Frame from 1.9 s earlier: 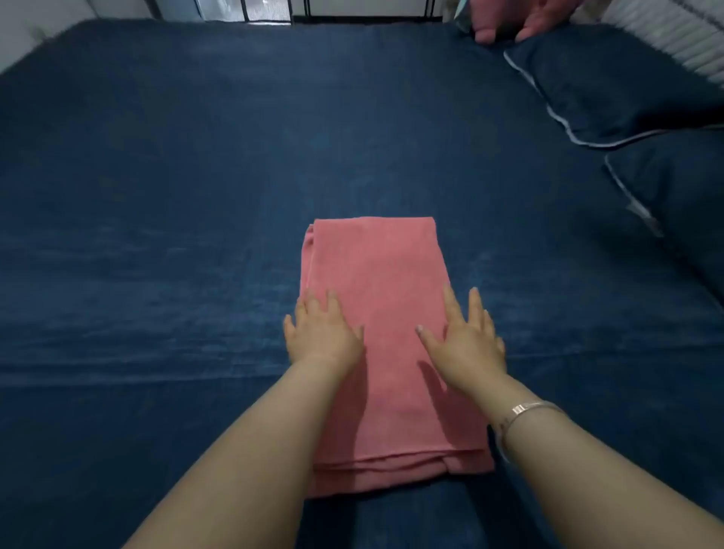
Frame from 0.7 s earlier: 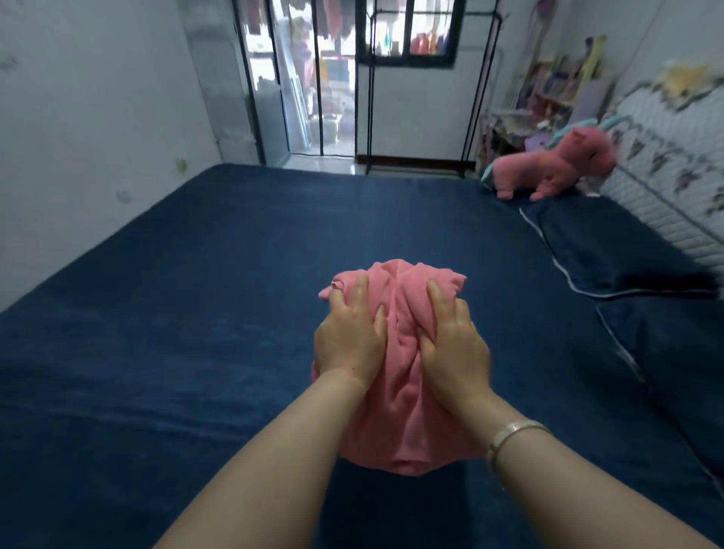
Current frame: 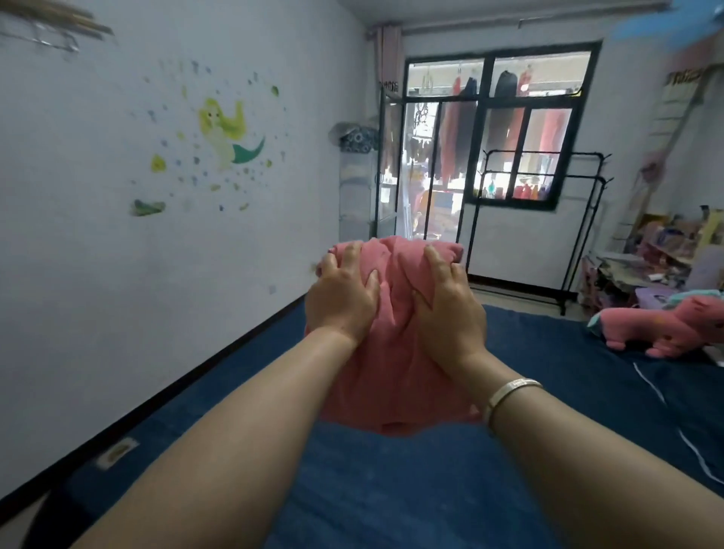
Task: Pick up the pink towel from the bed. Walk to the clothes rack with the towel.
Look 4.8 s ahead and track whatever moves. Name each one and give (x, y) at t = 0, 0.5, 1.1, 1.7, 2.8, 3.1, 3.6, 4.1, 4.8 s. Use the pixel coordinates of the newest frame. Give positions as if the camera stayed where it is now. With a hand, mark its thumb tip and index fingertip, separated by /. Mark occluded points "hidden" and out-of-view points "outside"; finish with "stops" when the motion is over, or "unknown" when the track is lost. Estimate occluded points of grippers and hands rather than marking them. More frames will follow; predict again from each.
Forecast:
pink towel: (396, 336) (149, 284) (80, 225) (36, 207) (193, 189) (237, 180) (289, 178) (318, 180) (363, 183)
left hand: (375, 270)/(357, 242) (144, 221)/(129, 195) (74, 181)/(62, 164) (49, 176)/(49, 165) (200, 169)/(202, 163) (242, 164)/(243, 159) (292, 164)/(292, 160) (322, 168)/(323, 165) (368, 172)/(370, 169)
right hand: (416, 284)/(427, 243) (191, 234)/(205, 201) (115, 192)/(125, 170) (75, 188)/(84, 171) (212, 176)/(216, 165) (253, 170)/(256, 159) (302, 170)/(305, 162) (330, 172)/(333, 165) (372, 175)/(376, 170)

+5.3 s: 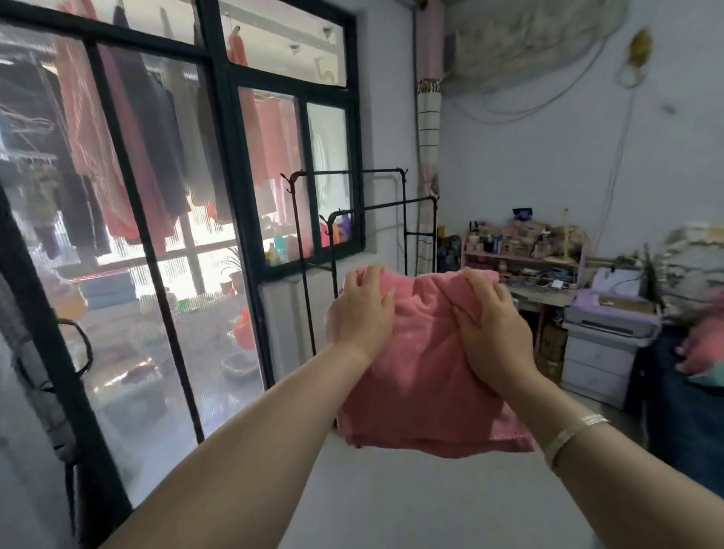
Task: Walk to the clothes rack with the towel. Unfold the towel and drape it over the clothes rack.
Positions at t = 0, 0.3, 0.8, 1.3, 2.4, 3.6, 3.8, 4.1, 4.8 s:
pink towel: (428, 362) (425, 312) (442, 247) (436, 230) (417, 198) (400, 214) stops
left hand: (391, 284)/(380, 263) (399, 254)/(394, 241) (423, 214)/(418, 206) (420, 203)/(421, 197) (406, 182)/(406, 177) (384, 201)/(379, 200) (383, 199)/(377, 202) (386, 203)/(377, 199) (392, 222)/(389, 225)
right hand: (460, 300)/(466, 269) (449, 267)/(455, 245) (457, 219)/(459, 204) (446, 210)/(443, 200) (422, 186)/(417, 179) (405, 200)/(400, 195) (404, 199)/(400, 196) (402, 206)/(398, 199) (409, 214)/(408, 206)

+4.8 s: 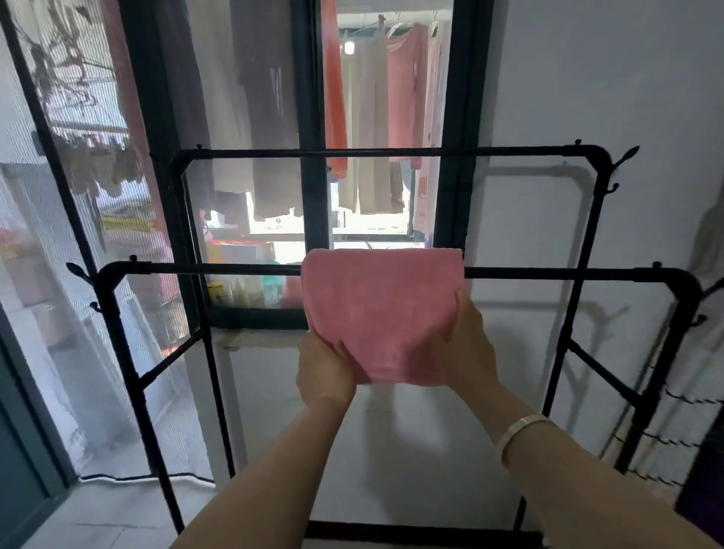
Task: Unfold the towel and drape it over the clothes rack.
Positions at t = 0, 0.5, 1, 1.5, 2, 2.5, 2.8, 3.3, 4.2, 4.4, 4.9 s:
pink towel: (386, 315) (387, 321) (383, 321) (375, 312) (378, 315) (376, 310) (377, 301) (374, 303) (378, 307) (379, 315) (378, 343)
left hand: (334, 334)/(330, 336) (336, 355)/(329, 342) (351, 334)/(353, 333) (357, 309)/(375, 317) (330, 294)/(322, 265) (337, 292)/(318, 264) (324, 281)/(320, 274) (339, 286)/(328, 273) (358, 281)/(351, 249) (359, 274)/(352, 255) (347, 259)/(349, 263)
right hand: (433, 324)/(459, 290) (451, 351)/(447, 347) (446, 354)/(426, 332) (363, 333)/(377, 304) (380, 336)/(377, 320) (398, 333)/(386, 318) (434, 275)/(424, 257) (417, 295)/(417, 289) (411, 248)/(401, 233) (398, 263)/(415, 220) (417, 254)/(418, 266)

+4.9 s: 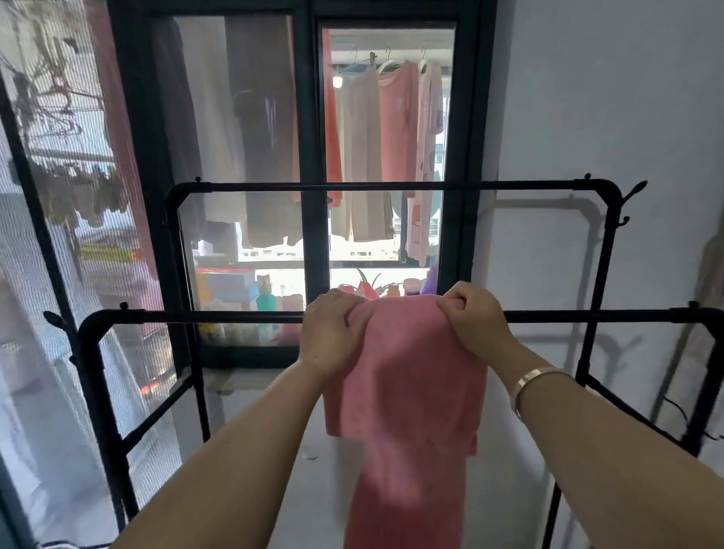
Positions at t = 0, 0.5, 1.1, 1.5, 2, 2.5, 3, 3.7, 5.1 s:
pink towel: (405, 398) (401, 411) (401, 392) (398, 406) (393, 401) (396, 403) (397, 405) (399, 418) (366, 427)
left hand: (368, 304)/(369, 306) (355, 310)/(349, 327) (364, 286)/(365, 298) (368, 293)/(344, 304) (350, 269)/(357, 295) (369, 285)/(362, 281) (378, 300)/(399, 286) (350, 305)/(357, 305) (303, 294)/(302, 285)
right hand: (443, 296)/(444, 309) (443, 298)/(451, 317) (438, 290)/(434, 301) (438, 292)/(451, 313) (434, 277)/(429, 291) (416, 288)/(414, 304) (397, 286)/(407, 270) (426, 308)/(423, 306) (429, 303)/(423, 304)

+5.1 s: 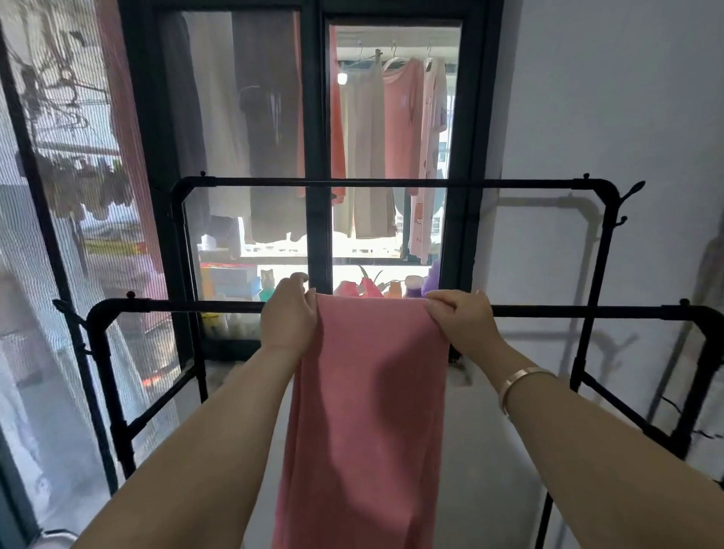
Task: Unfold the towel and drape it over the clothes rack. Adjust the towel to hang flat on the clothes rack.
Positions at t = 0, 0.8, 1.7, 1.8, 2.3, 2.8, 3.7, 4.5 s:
pink towel: (368, 417) (375, 424) (376, 410) (373, 409) (380, 412) (386, 414) (419, 415) (451, 419)
left hand: (307, 287)/(306, 278) (311, 302)/(298, 318) (320, 314)/(336, 292) (321, 315)/(335, 293) (355, 314)/(353, 296) (350, 310)/(350, 306) (430, 319)/(423, 289) (477, 316)/(476, 298)
right hand: (431, 298)/(425, 299) (432, 297)/(423, 296) (334, 294)/(342, 307) (336, 294)/(345, 315) (400, 305)/(401, 308) (425, 318)/(412, 296) (462, 319)/(452, 296) (516, 322)/(508, 302)

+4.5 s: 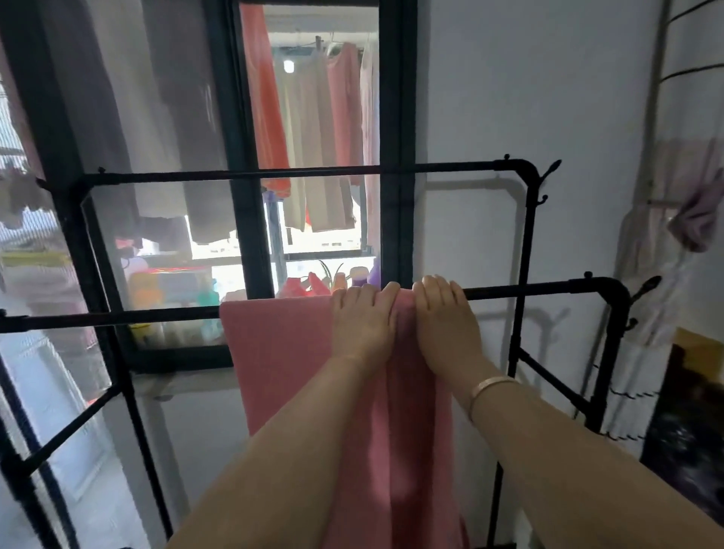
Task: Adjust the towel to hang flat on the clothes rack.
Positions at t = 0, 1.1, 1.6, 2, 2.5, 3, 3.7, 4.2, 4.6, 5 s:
pink towel: (368, 413) (395, 405) (402, 413) (403, 410) (408, 412) (409, 410) (423, 408) (414, 414) (415, 410) (411, 408)
left hand: (391, 305)/(391, 286) (426, 300)/(421, 285) (421, 291)/(424, 289) (421, 289)/(424, 287) (436, 282)/(436, 284) (426, 285)/(429, 285) (450, 296)/(442, 283) (403, 312)/(416, 279) (408, 300)/(416, 282) (380, 318)/(374, 304)
right hand: (427, 308)/(424, 287) (461, 313)/(451, 286) (516, 308)/(506, 278) (519, 320)/(509, 283) (548, 304)/(547, 281) (536, 302)/(526, 293) (537, 306)/(525, 278) (526, 310)/(521, 271) (439, 310)/(436, 278) (416, 302)/(416, 268)

